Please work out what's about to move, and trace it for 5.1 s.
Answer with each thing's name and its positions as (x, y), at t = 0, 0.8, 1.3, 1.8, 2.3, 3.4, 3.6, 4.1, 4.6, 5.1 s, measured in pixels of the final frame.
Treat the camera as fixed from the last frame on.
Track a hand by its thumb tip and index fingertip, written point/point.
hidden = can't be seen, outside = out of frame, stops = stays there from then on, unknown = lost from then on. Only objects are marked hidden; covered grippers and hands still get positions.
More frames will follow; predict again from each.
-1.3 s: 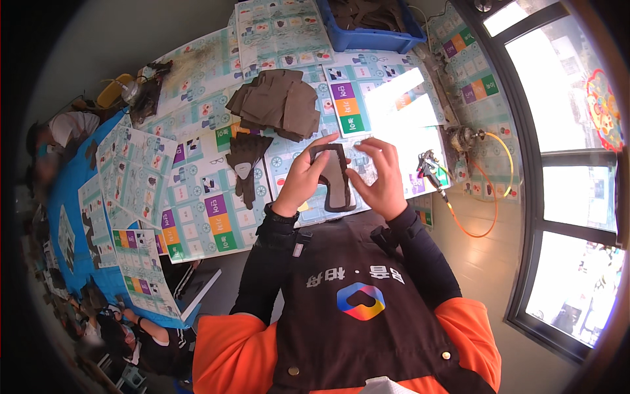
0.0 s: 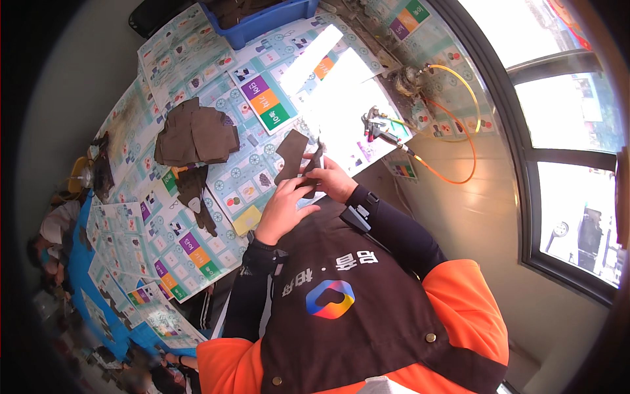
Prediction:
brown V-shaped fabric piece: (303, 165) (329, 156) (324, 152) (326, 151) (330, 145) stops
left hand: (310, 200)/(307, 182) (317, 156)/(302, 132) (310, 155)/(293, 136) (312, 155)/(294, 139) (268, 166)/(265, 163) (127, 32)/(142, 18) (144, 129)/(151, 121) (173, 131)/(183, 123) (411, 154)/(392, 146) (310, 166)/(299, 164)
right hand: (312, 171)/(305, 159) (346, 150)/(351, 145) (347, 150)/(348, 149) (352, 152)/(357, 150) (397, 146)/(396, 139) (227, 249)/(238, 257) (258, 285)/(272, 281) (244, 246)/(256, 238) (361, 24)/(356, 21) (389, 118)/(388, 115)

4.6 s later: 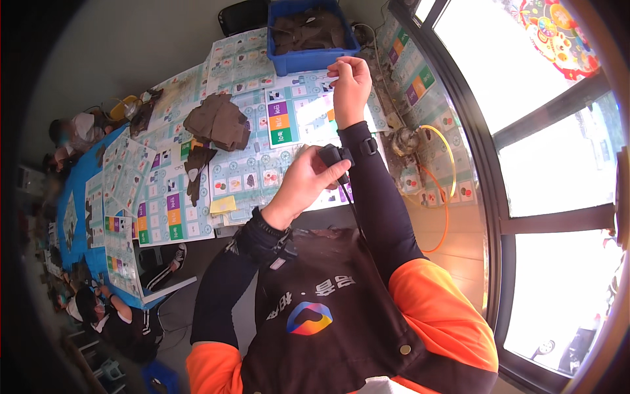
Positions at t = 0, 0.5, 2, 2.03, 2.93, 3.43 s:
glue spray gun with hoses: (361, 174) (361, 174) (335, 167) (335, 167) (337, 163) (334, 175)
left hand: (343, 163)/(337, 160) (291, 183)/(285, 180) (301, 178)/(301, 174) stops
right hand: (341, 64)/(339, 62) (375, 168)/(376, 166) (338, 172)/(335, 170) (337, 171)/(335, 169) (341, 170)/(339, 166) (334, 178)/(334, 176)

